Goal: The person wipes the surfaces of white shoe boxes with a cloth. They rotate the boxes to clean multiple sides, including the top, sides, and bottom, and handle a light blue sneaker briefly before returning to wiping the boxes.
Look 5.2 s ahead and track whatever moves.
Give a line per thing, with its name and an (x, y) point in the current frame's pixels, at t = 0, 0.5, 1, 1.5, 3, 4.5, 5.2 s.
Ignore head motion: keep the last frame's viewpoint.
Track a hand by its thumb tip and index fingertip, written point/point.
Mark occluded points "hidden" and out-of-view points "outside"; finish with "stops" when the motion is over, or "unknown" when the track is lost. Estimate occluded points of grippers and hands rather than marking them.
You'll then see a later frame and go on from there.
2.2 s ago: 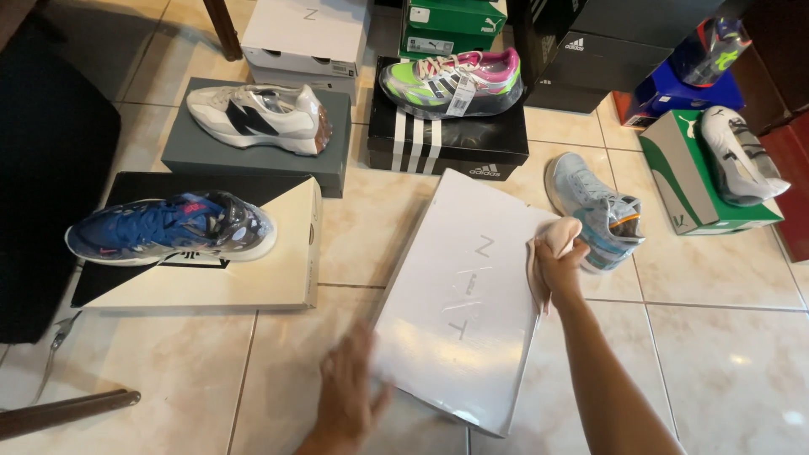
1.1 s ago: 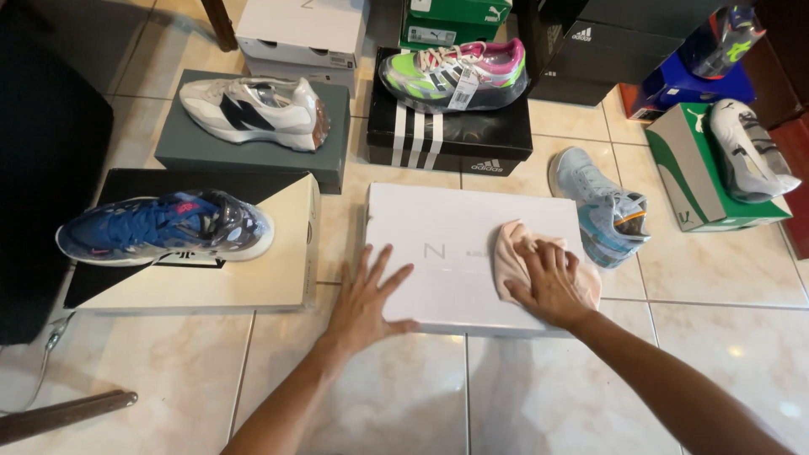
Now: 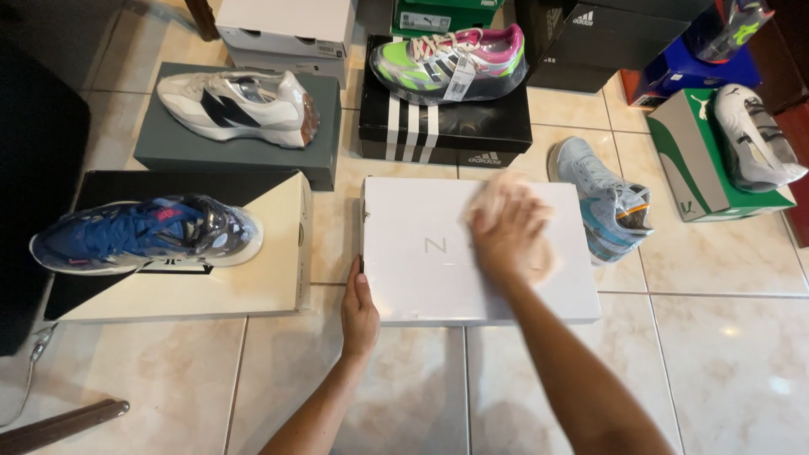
pale pink cloth: (511, 225) (505, 239) (488, 220) (566, 258) (504, 233) (612, 261) (668, 251)
light blue sneaker: (600, 200) (600, 200) (600, 200) (600, 200) (600, 200) (616, 191) (670, 179)
left hand: (363, 277)/(359, 257) (360, 272)/(365, 261) (368, 270)/(364, 263) (366, 273)/(363, 268) (342, 267)/(354, 266) (348, 270)/(349, 265) (349, 267)/(351, 265)
right hand: (477, 218)/(511, 196) (470, 246)/(493, 220) (452, 212)/(490, 186) (519, 242)/(567, 225) (469, 223)/(498, 202) (607, 224)/(662, 216) (688, 217)/(696, 213)

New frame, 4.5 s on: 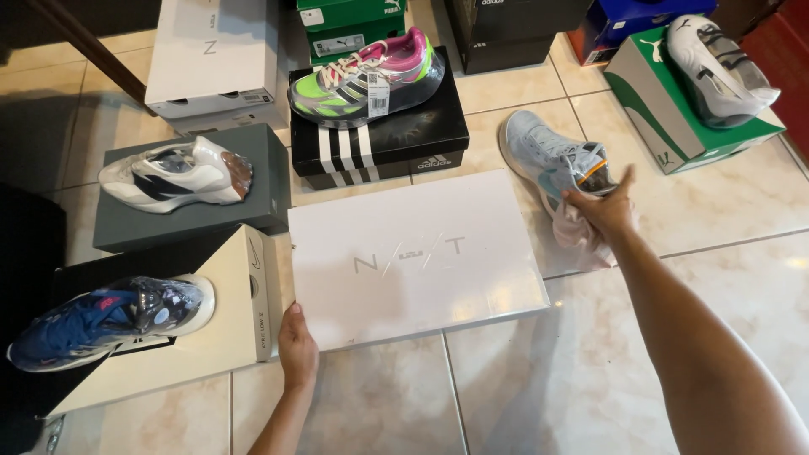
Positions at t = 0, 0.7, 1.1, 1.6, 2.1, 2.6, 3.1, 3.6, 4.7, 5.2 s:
white NXXT shoe box: (415, 258) (415, 254) (415, 261) (420, 263) (424, 269) (422, 268) (458, 265) (567, 273) (665, 205) (665, 205)
pale pink cloth: (582, 233) (632, 212) (557, 247) (549, 265) (568, 336) (551, 337) (585, 348) (647, 379) (743, 322) (591, 337)
light blue sneaker: (556, 164) (594, 146) (426, 234) (410, 301) stops
left hand: (296, 310)/(304, 301) (300, 305)/(309, 299) (298, 303)/(312, 298) (300, 300)/(312, 295) (314, 342)/(318, 328) (316, 337)/(325, 325) (345, 322)/(351, 313) (448, 332)/(450, 320) (425, 383)/(423, 359) (355, 404)/(328, 360)
right hand: (566, 195)/(625, 172) (642, 172)/(654, 164) (533, 217)/(527, 180) (508, 267)/(496, 212) (539, 279)/(535, 291) (536, 283)/(535, 289) (583, 292)/(570, 307) (677, 328)/(636, 345) (733, 325)/(715, 312) (579, 302)/(580, 283)

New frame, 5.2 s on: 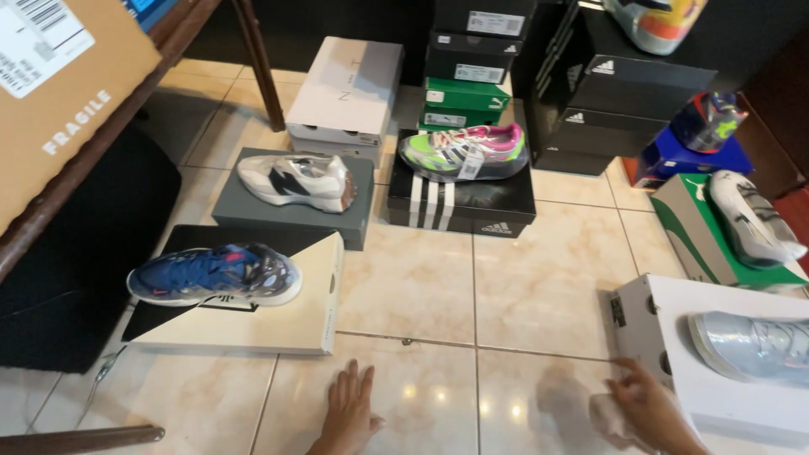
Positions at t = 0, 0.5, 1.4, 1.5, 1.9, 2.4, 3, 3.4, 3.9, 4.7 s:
white NXXT shoe box: (346, 95) (346, 95) (346, 95) (346, 95) (346, 95) (346, 95) (346, 95) (346, 95) (363, 73) (377, 99)
pale pink cloth: (622, 420) (449, 212) (520, 227) (440, 229) (365, 238) (385, 291) (370, 294) (338, 241) (378, 175) (443, 171)
black striped Adidas shoe box: (460, 198) (488, 198) (594, 221) (579, 215) stops
dark grey shoe box: (295, 202) (295, 202) (295, 202) (295, 202) (280, 180) (271, 183) (271, 183) (267, 178) (264, 191) (264, 191)
left hand: (381, 420)/(369, 370) (371, 397)/(374, 364) (366, 393)/(371, 359) (370, 396)/(373, 359) (374, 395)/(376, 359) (371, 394)/(375, 360) (379, 372)/(380, 356) (388, 374)/(384, 354) (389, 361)/(381, 354) (384, 369)/(378, 355)
right hand: (617, 382)/(618, 368) (406, 213)/(393, 184) (469, 202)/(474, 179) (427, 199)/(437, 181) (346, 202)/(353, 186) (360, 239)/(360, 234) (341, 254)/(340, 258) (330, 202)/(334, 193) (368, 147)/(370, 124) (409, 172)/(405, 140)

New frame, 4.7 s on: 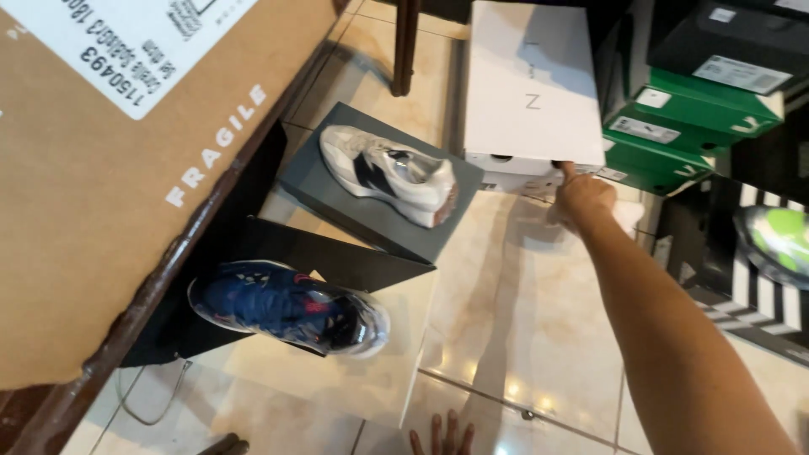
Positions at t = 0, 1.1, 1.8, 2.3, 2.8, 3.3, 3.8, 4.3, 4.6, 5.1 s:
white NXXT shoe box: (531, 91) (593, 278) (629, 324) (640, 341) (612, 351) (583, 410) outside outside outside outside
pale pink cloth: (613, 217) (773, 446) outside outside outside outside (704, 441) (553, 376) (748, 401) (582, 315)
black and cream shoe box: (310, 326) (307, 383) (302, 373) stops
left hand: (471, 430)/(472, 421) (484, 359)/(446, 320) (523, 389)/(487, 359) (507, 363)/(497, 332) (494, 365)/(473, 331) (449, 407)/(449, 368) (496, 377)/(458, 334) (511, 397)/(501, 363) (511, 403)/(507, 367) (522, 401)/(516, 363)
right hand: (562, 207)/(565, 160) (675, 413)/(684, 376) outside outside/(659, 433) (622, 434)/(643, 375) outside (655, 449)/(675, 411) (537, 396)/(541, 363) (709, 379)/(740, 359) (574, 327)/(587, 296)

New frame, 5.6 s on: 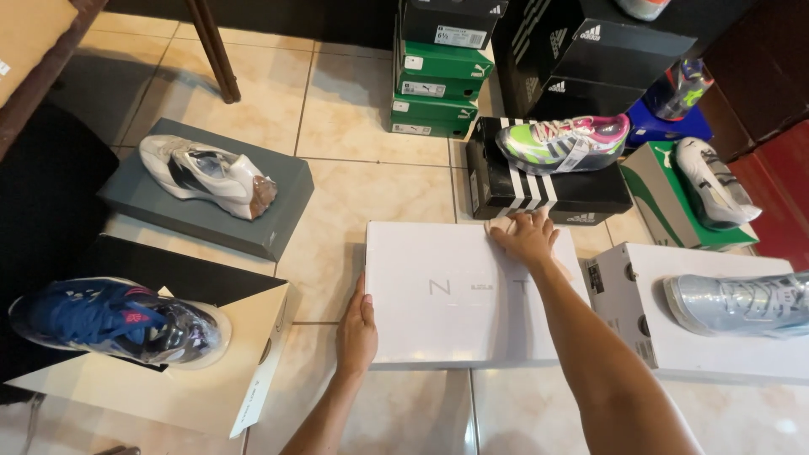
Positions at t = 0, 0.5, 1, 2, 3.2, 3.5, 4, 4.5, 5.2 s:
pale pink cloth: (512, 227) (507, 224) (502, 238) (525, 242) (511, 237) (519, 232) (507, 236) (505, 236) (470, 242)
right hand: (491, 233)/(508, 220) (492, 230)/(501, 217) (479, 238)/(490, 223) (499, 238)/(512, 224) (482, 238)/(489, 226) (504, 235)/(502, 218) (484, 237)/(492, 229) (488, 237)/(495, 226) (456, 244)/(452, 217)

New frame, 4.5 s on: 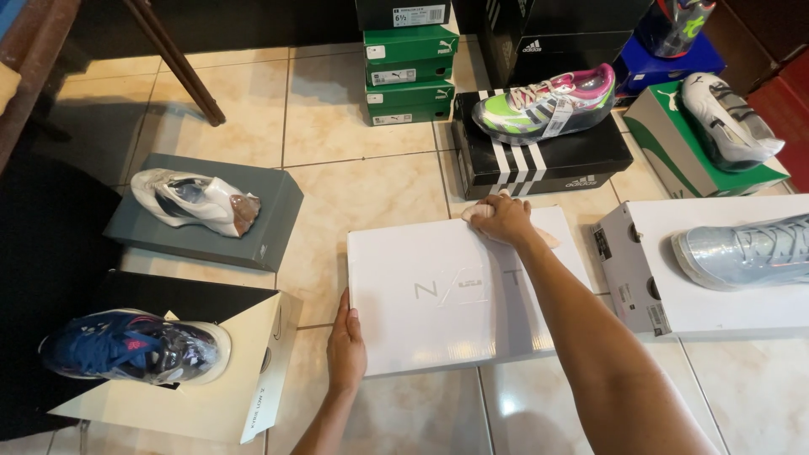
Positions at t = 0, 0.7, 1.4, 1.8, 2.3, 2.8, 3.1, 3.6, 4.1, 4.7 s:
pale pink cloth: (493, 216) (452, 229) (391, 254) (517, 237) (443, 322) (435, 289) (360, 255) (541, 221) (387, 259) (433, 256)
left hand: (352, 313)/(348, 288) (353, 312)/(348, 290) (344, 310)/(350, 302) (340, 312)/(340, 294) (352, 310)/(337, 288) (386, 315)/(365, 285) (395, 328)/(362, 290) (392, 326)/(362, 292) (385, 328)/(352, 292) (382, 329)/(356, 289)
right hand: (474, 220)/(482, 207) (436, 233)/(431, 206) (375, 282)/(369, 254) (485, 227)/(505, 203) (474, 368)/(445, 338) (426, 319)/(426, 290) (356, 287)/(341, 261) (515, 224)/(524, 217) (378, 290)/(372, 264) (416, 292)/(418, 261)

